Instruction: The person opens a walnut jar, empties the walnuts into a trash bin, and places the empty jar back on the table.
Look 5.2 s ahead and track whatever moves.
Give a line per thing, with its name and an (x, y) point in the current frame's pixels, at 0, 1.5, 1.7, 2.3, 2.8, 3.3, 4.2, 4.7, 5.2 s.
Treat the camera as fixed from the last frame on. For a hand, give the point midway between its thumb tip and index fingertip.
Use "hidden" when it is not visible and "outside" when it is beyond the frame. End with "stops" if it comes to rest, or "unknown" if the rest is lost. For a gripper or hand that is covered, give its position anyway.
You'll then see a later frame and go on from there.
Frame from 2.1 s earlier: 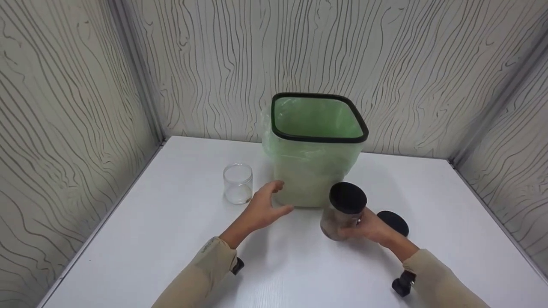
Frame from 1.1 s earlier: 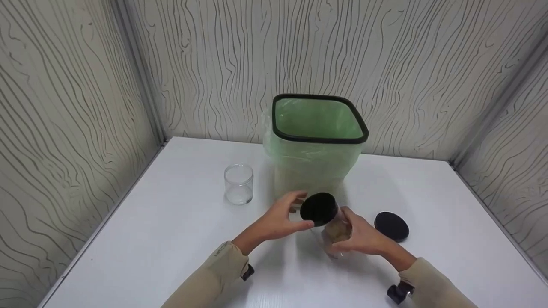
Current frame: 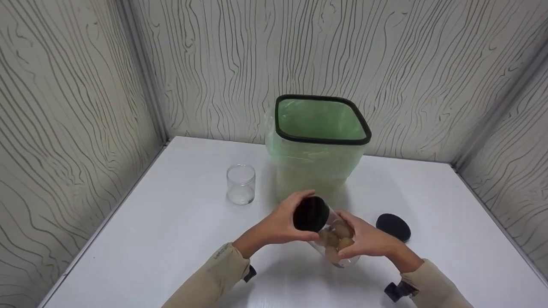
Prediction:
clear plastic jar: (331, 237) (328, 225) (328, 222) (328, 223) (335, 241) (332, 236) (329, 222) (330, 221) (331, 236)
bunch of walnuts: (337, 242) (332, 231) (331, 228) (333, 228) (339, 247) (337, 241) (334, 227) (334, 226) (335, 239)
left hand: (324, 221) (325, 211) (324, 208) (321, 207) (325, 224) (325, 221) (322, 212) (322, 211) (323, 223)
right hand: (337, 240) (329, 234) (328, 232) (330, 233) (336, 243) (333, 240) (330, 232) (331, 232) (334, 240)

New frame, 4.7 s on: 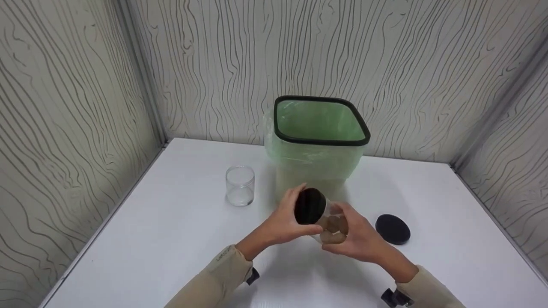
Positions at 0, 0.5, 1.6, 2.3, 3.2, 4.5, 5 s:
clear plastic jar: (330, 222) (331, 237) (329, 226) (331, 237) (330, 230) (333, 221) (331, 219)
black screw-on jar lid: (310, 206) (310, 215) (309, 210) (308, 219) (310, 212) (300, 209) (293, 211)
bunch of walnuts: (334, 228) (335, 241) (334, 231) (336, 240) (336, 235) (340, 229) (340, 229)
left hand: (321, 212) (323, 224) (322, 219) (323, 226) (324, 221) (316, 218) (307, 219)

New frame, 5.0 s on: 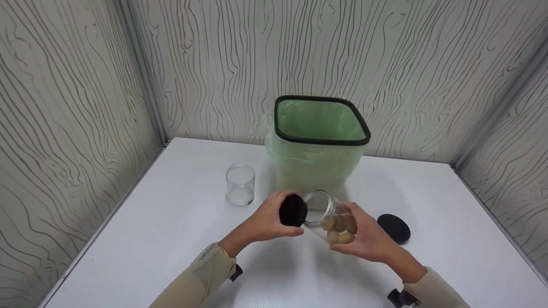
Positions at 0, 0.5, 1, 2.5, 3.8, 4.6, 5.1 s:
black screw-on jar lid: (293, 210) (281, 213) (273, 221) (254, 231) (248, 234) stops
left hand: (307, 219) (293, 223) (284, 230) (264, 239) (269, 230) (280, 148) (287, 129)

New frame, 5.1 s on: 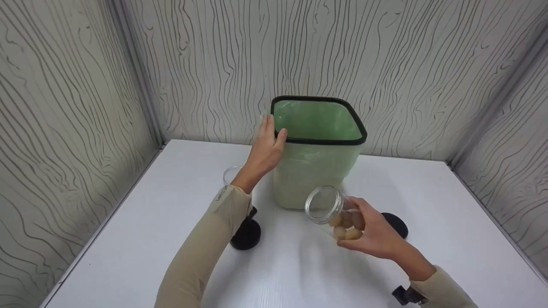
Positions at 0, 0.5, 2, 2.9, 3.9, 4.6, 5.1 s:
clear plastic jar: (335, 215) (346, 203) (383, 127) (385, 121) (386, 118) (383, 112) (379, 111)
bunch of walnuts: (347, 224) (358, 214) (396, 139) (390, 132) (369, 123) (363, 126) (359, 128)
right hand: (344, 228) (355, 217) (400, 141) (398, 133) (393, 123) (394, 116) (391, 117)

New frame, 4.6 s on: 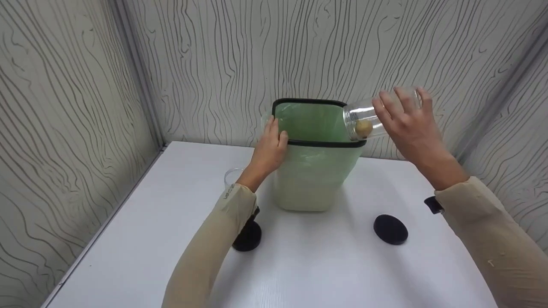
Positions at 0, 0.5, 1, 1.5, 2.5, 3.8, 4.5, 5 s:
clear plastic jar: (383, 115) (379, 113) (376, 112) (376, 113) (378, 124) (388, 138) (386, 158) (381, 173)
right hand: (394, 118) (391, 119) (388, 117) (386, 116) (391, 135) (395, 153) (392, 169) (387, 182)

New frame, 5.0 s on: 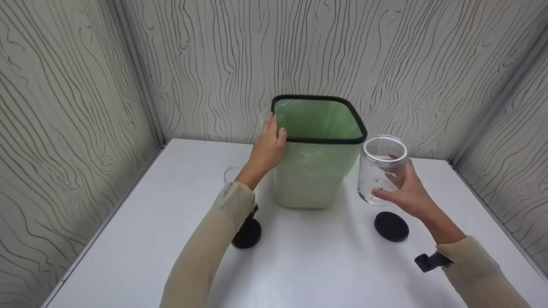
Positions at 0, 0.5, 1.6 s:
clear plastic jar: (381, 170) (373, 189) (353, 223)
right hand: (387, 179) (378, 199) (361, 231)

